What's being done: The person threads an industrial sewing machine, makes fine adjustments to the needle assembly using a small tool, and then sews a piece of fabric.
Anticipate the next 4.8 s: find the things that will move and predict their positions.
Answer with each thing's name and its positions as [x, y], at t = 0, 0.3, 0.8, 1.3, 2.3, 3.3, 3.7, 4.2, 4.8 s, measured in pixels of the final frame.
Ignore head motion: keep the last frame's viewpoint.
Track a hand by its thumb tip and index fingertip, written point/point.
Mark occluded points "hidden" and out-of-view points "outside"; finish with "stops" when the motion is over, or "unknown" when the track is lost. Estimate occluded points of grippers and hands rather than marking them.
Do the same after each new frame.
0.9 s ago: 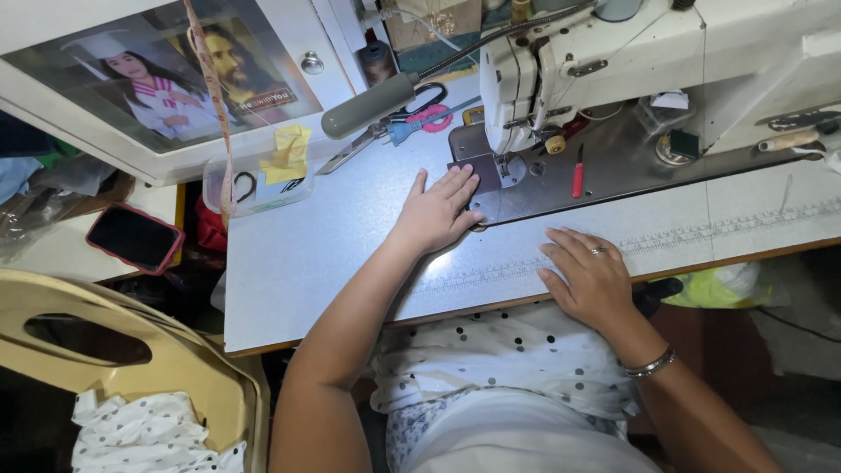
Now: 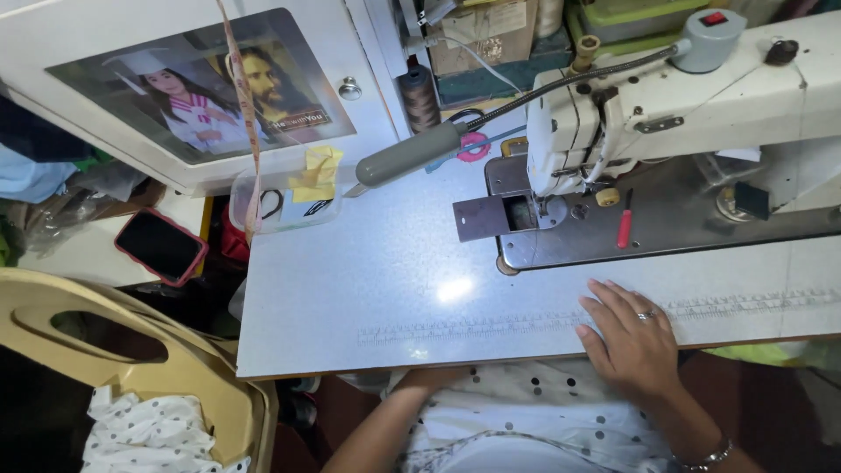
small metal bobbin case: hidden hidden hidden hidden [475, 405] [434, 202] [429, 200] [435, 221] [433, 259]
left hand: [485, 368]/[481, 366] [488, 337]/[483, 339] [483, 320]/[479, 322] [474, 333]/[470, 337] [473, 404]/[488, 397] [432, 215]/[424, 198] [429, 210]/[423, 198] [392, 179]/[384, 157] [386, 191]/[390, 177]
right hand: [584, 327]/[582, 301] [582, 324]/[582, 299] [581, 313]/[581, 296] [581, 310]/[581, 292] [579, 330]/[580, 305] [442, 201]/[436, 186] [439, 200]/[428, 194] [438, 226]/[429, 213] [431, 258]/[416, 254]

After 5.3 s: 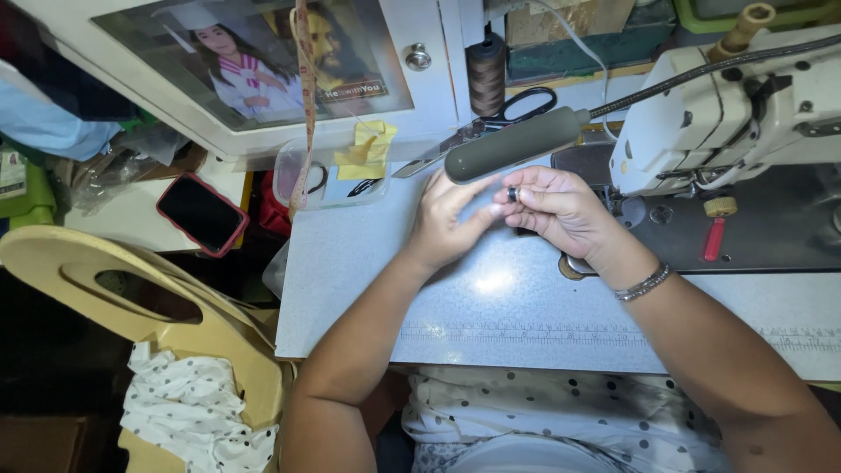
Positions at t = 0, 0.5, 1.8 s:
left hand: [501, 200]/[499, 177] [510, 204]/[509, 186] [512, 216]/[513, 206]
right hand: [519, 194]/[504, 184] [509, 194]/[495, 190] [512, 205]/[516, 210]

